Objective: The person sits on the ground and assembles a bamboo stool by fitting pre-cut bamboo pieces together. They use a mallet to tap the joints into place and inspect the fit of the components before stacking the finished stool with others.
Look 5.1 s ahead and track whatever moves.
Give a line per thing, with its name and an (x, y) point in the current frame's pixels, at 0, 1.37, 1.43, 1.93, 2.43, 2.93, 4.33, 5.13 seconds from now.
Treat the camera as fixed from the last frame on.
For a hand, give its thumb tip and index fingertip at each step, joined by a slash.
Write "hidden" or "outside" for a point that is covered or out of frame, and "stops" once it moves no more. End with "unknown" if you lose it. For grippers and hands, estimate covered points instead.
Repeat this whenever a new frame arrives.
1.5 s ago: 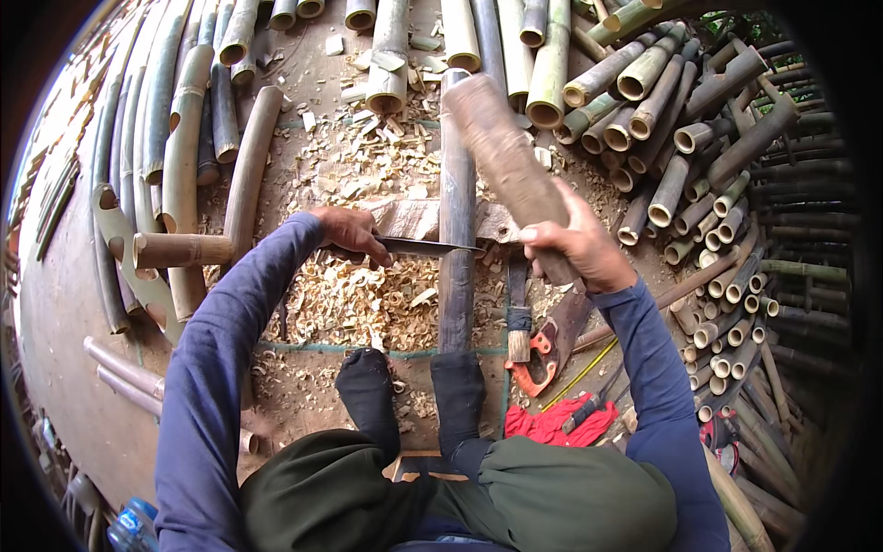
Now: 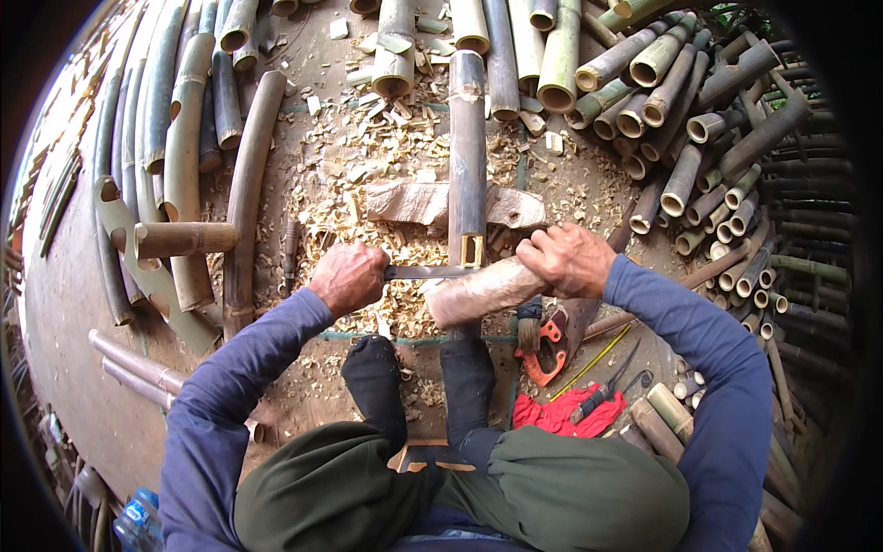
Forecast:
wooden mallet: (486, 291) (453, 383) (466, 282) (528, 156) (516, 183) (476, 218) (459, 308) (570, 148)
long straight knife with black handle: (411, 272) (420, 263) (418, 261) (407, 186) (418, 232) (418, 233) (416, 262) (364, 157)
left hand: (371, 274)/(368, 273) (382, 261)/(376, 262) (383, 262)/(376, 261) (401, 219)/(388, 226) (412, 241)/(384, 239) (407, 241)/(386, 236) (386, 267)/(374, 259) (355, 184)/(330, 182)
right hand: (537, 272)/(524, 254) (507, 324)/(494, 314) (524, 284)/(511, 265) (542, 234)/(558, 187) (527, 255)/(545, 197) (505, 269)/(516, 212) (517, 285)/(500, 244) (559, 194)/(577, 174)

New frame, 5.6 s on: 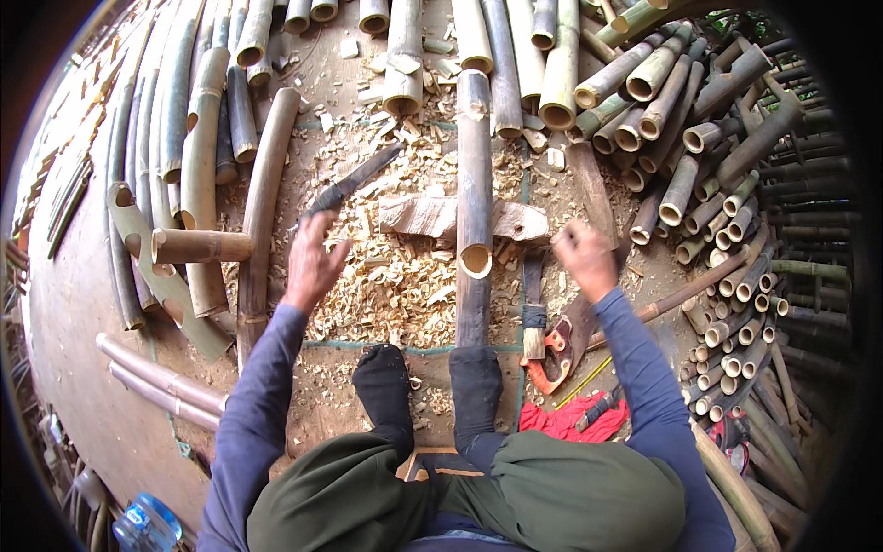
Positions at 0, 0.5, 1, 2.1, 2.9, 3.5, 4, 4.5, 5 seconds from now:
curved carving knife with wrapped wooden handle: (534, 306) (558, 326) (603, 478) (463, 129) (475, 311) (436, 302) (445, 291) (484, 320) (468, 246)
left hand: (347, 242)/(337, 221) (360, 398)/(380, 414) (266, 365)/(270, 357) (542, 239)/(512, 173) (522, 336)/(558, 291) (434, 379)/(422, 330) (403, 336)/(404, 314) (492, 388)/(472, 363) (412, 298)/(403, 278)
right hand: (558, 240)/(569, 239) (523, 296)/(542, 282) (581, 333)/(567, 321) (515, 241)/(519, 227) (513, 348)/(501, 307) (487, 295)/(467, 306) (476, 289)/(453, 297) (484, 300)/(477, 321) (480, 266)/(461, 266)

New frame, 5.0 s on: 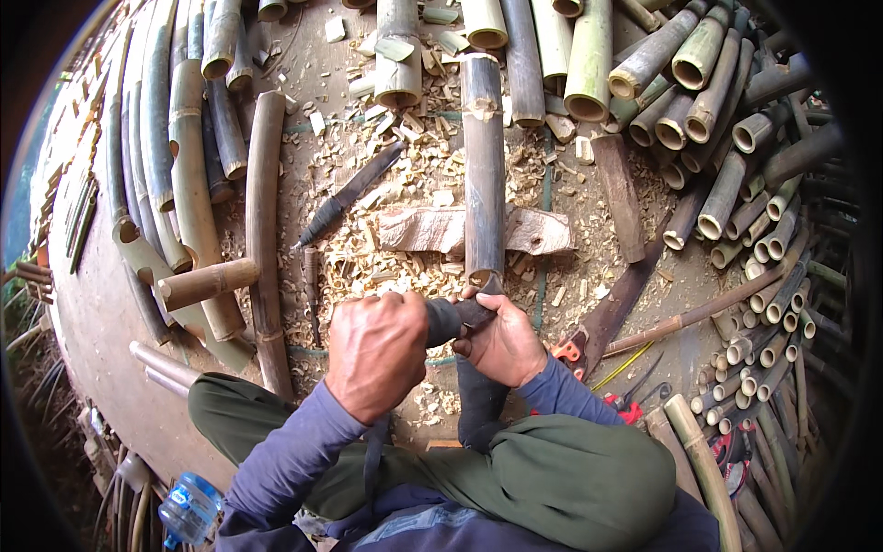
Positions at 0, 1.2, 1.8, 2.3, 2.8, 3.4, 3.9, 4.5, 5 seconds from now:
curved carving knife with wrapped wooden handle: (453, 317) (506, 359) (481, 299) (523, 268) (568, 234) (546, 345) (552, 340) (581, 359) (580, 310)
left hand: (409, 341)/(398, 323) (516, 402)/(501, 385) (437, 309)/(432, 313) (562, 352)/(597, 324) (538, 272)/(516, 200) (559, 360)/(589, 299) (549, 353)/(579, 285) (290, 320)/(252, 311) (305, 348)/(288, 326)
right hand: (483, 294)/(463, 294) (500, 324)/(497, 343) (480, 286)/(455, 289) (547, 330)/(548, 306) (528, 258)/(521, 237) (550, 344)/(540, 318) (546, 349)/(526, 316) (578, 332)/(581, 331) (565, 319)/(582, 315)

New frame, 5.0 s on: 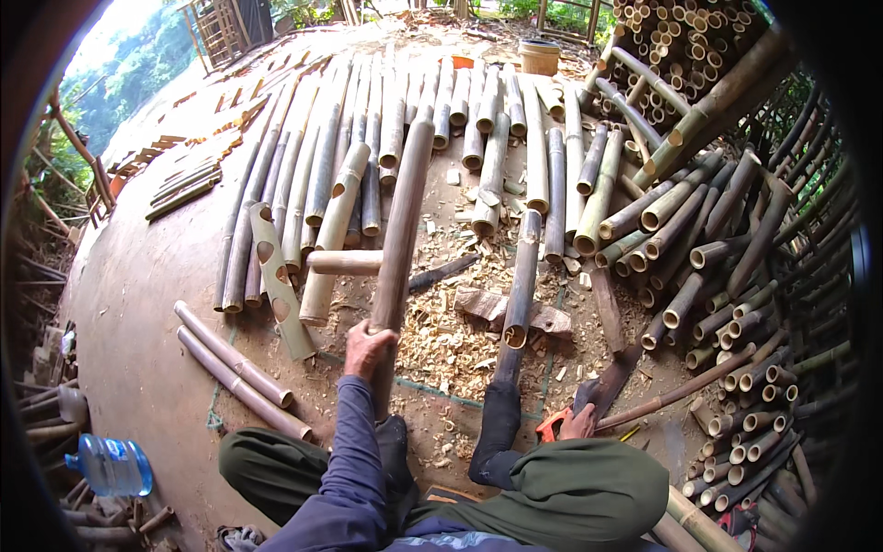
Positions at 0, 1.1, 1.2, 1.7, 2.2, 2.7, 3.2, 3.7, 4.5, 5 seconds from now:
curved carving knife with wrapped wooden handle: (582, 403) hidden hidden (595, 425) (535, 393) (497, 352) (520, 390) (490, 375) (487, 329) (527, 397)
brown bamboo pole with short side piece (T-shaped): (396, 255) (565, 321) (560, 319) (506, 279) (415, 272) stops
left hand: (393, 335)/(380, 324) (573, 397)/(562, 378) (572, 397)/(561, 378) (506, 363)/(494, 335) (467, 344)/(444, 310) (468, 350)/(469, 341) (514, 420)/(496, 401) (486, 402)/(472, 396) (459, 322)/(459, 316) (526, 428)/(513, 425)
right hand: (570, 410)/(584, 408) (583, 413)/(594, 411) (583, 412)/(593, 411) (592, 403)/(593, 406) (553, 363)/(541, 376) (511, 353)/(492, 354) (525, 362)/(517, 375) (500, 352)/(493, 362) (505, 334)/(491, 336) (522, 373)/(522, 386)

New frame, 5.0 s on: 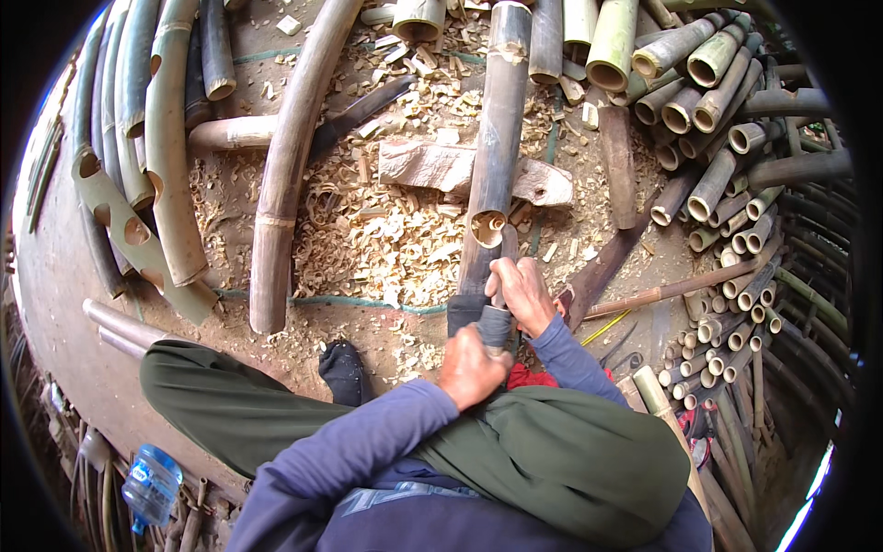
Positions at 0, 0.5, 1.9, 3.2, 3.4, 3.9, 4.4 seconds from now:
curved carving knife with wrapped wooden handle: (498, 306) (431, 253) (540, 243) (540, 259) (536, 289) (529, 279) (502, 315)
left hand: (500, 354)/(482, 341) (385, 273)/(379, 257) (554, 256)/(581, 201) (571, 276)/(600, 188) (556, 302)/(600, 238) (557, 299)/(587, 208) (492, 238)/(487, 151)
right hand: (488, 273)/(489, 289) (459, 232)/(434, 238) (534, 223)/(538, 205) (559, 272)/(542, 238) (539, 282)/(530, 244) (535, 278)/(521, 233) (518, 270)/(498, 274)

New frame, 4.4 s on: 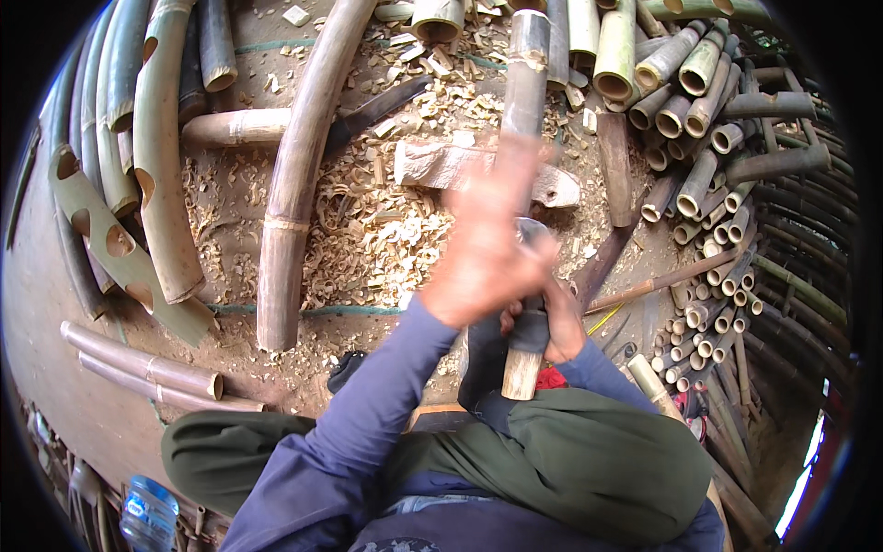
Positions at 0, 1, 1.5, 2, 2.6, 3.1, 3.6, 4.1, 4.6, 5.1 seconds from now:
wooden mallet: (615, 168) (615, 168) (628, 172) (679, 303) (676, 344) (634, 353) (728, 333) (697, 316) (699, 365) (537, 323)
curved carving knife with wrapped wooden handle: (530, 315) (568, 283) stops
brown bamboo pole with short side piece (T-shaped): (299, 155) (289, 136) (302, 134) (288, 155) stops
wooden-handled chisel: hidden (304, 204) (337, 191) (571, 267) (566, 245) (585, 244) (566, 184) (561, 222) (463, 202) (475, 227)
left hand: (534, 240)/(538, 156) (327, 230)/(292, 211) (331, 163)/(321, 154) (595, 294)/(593, 278) (594, 263)/(584, 246) (595, 249)/(580, 233) (598, 221)/(598, 218) (588, 260)/(590, 243) (449, 147)/(458, 156) (502, 192)/(491, 162)
right hand: (542, 271)/(521, 275) (602, 207)/(627, 190) (614, 186)/(618, 181) (665, 294)/(639, 271) (633, 343)/(681, 306) (584, 369)/(642, 301) (687, 323)/(725, 293) (639, 312)/(705, 249) (664, 354)/(728, 243) (574, 282)/(525, 226)

